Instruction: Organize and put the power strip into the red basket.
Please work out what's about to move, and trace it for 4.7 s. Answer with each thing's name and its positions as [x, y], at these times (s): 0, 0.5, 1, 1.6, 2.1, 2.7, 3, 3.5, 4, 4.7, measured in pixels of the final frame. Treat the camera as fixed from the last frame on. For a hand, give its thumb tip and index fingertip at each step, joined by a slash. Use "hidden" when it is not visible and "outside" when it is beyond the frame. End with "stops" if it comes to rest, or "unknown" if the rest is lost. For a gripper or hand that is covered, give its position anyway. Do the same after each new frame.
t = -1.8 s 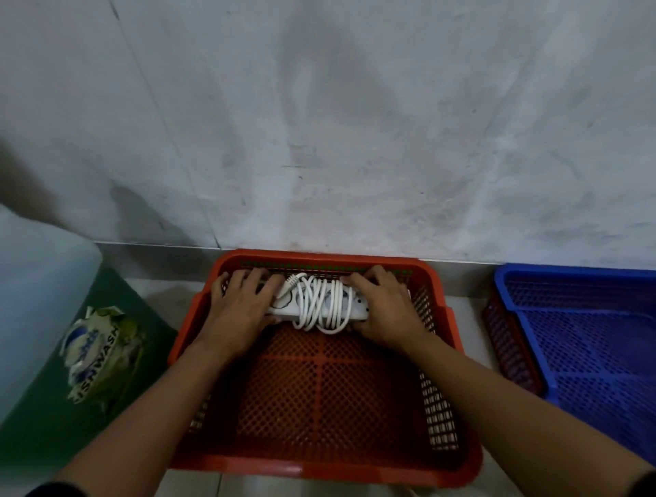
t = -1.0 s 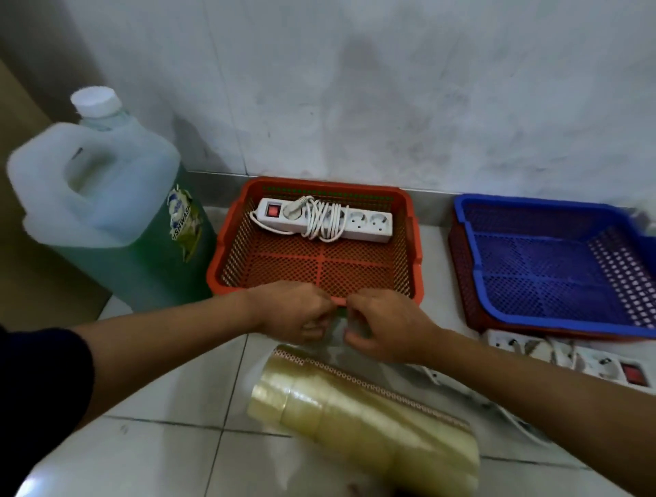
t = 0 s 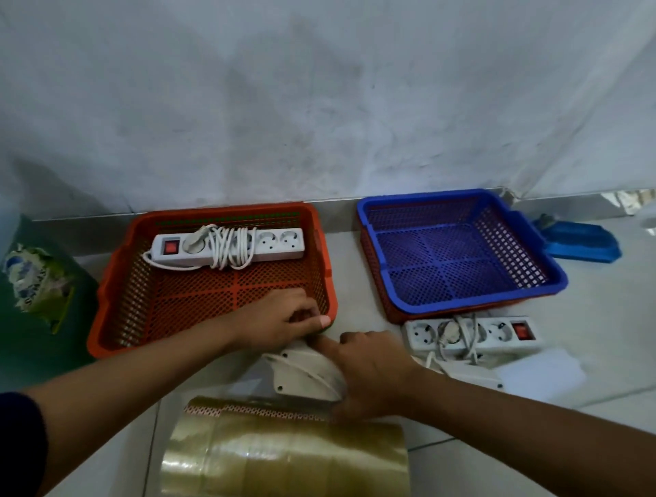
long white power strip with loose cord: [384, 377] [283, 268] [225, 265] [220, 279] [231, 280] stops
white power strip with red switch: [472, 335] [472, 335] [472, 335] [472, 335] [463, 334] [468, 336] [468, 338] [301, 264] [223, 315] [225, 310]
left hand: [328, 320]/[321, 326] [226, 241]/[240, 261] [147, 230]/[154, 238] [264, 229]/[261, 221] [435, 281]/[434, 266] [426, 298]/[428, 293] [434, 286]/[427, 289] [268, 225]/[264, 247] [200, 299]/[201, 295] [368, 281]/[369, 273]
right hand: [310, 409]/[304, 334] [249, 306]/[197, 253] [170, 295]/[159, 249] [268, 287]/[265, 257] [464, 342]/[468, 328] [459, 367]/[442, 310] [453, 376]/[445, 316] [280, 298]/[275, 228] [215, 315]/[203, 282] [389, 308]/[385, 302]

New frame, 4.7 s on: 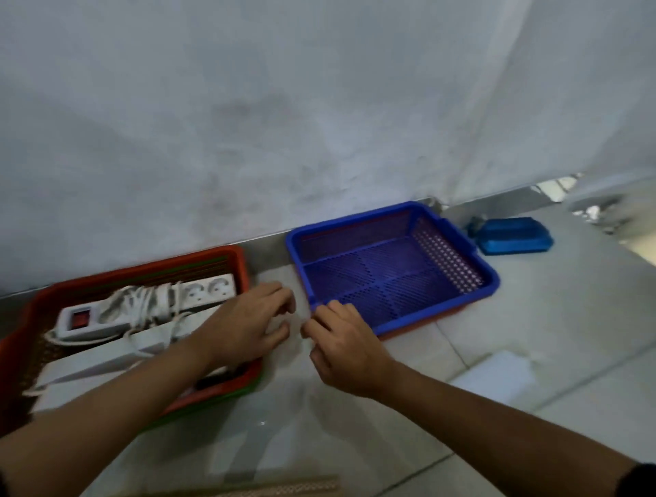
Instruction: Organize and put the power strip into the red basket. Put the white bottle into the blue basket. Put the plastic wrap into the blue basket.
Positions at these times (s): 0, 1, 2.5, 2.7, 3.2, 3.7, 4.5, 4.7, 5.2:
blue plastic basket: [390, 272] [350, 288] [357, 282] stops
white pump bottle: [492, 381] [448, 386] [309, 260] stops
yellowish roll of plastic wrap: [241, 489] [241, 489] [241, 489] [241, 489] outside [266, 464] [349, 289] [349, 300] [356, 309]
left hand: [289, 322]/[290, 313] [317, 365]/[315, 336] [256, 289]/[248, 261] [236, 323]/[236, 297] outside/[154, 457] outside/[179, 423] [338, 323]/[308, 267] [344, 333]/[312, 284] [426, 253]/[410, 233]
right hand: [317, 347]/[313, 341] [422, 421]/[375, 367] [284, 277]/[297, 254] [227, 300]/[246, 293] outside/[184, 482] outside/[171, 441] [354, 313]/[331, 258] [351, 310]/[330, 271] [427, 232]/[431, 226]

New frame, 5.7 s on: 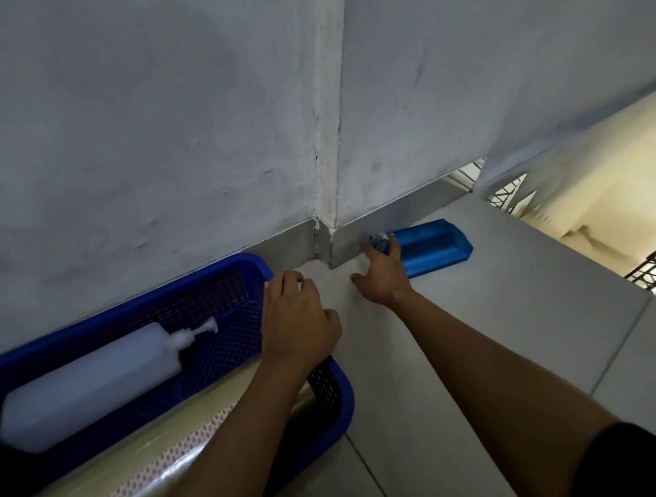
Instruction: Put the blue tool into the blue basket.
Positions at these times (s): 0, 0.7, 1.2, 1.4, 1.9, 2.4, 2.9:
translucent blue bottle-shaped tool: [428, 248] [395, 274] [244, 301] [181, 340] [191, 362] [172, 373] [177, 369]
left hand: [324, 306]/[312, 291] [321, 284]/[330, 277] [128, 323]/[178, 330] [7, 380]/[84, 357] outside [62, 435]/[72, 408] [60, 437]/[62, 433]
right hand: [351, 273]/[362, 241] [371, 277]/[367, 273] [84, 433]/[83, 438] outside [154, 405]/[96, 368] [109, 407]/[119, 382] [123, 398]/[137, 369]

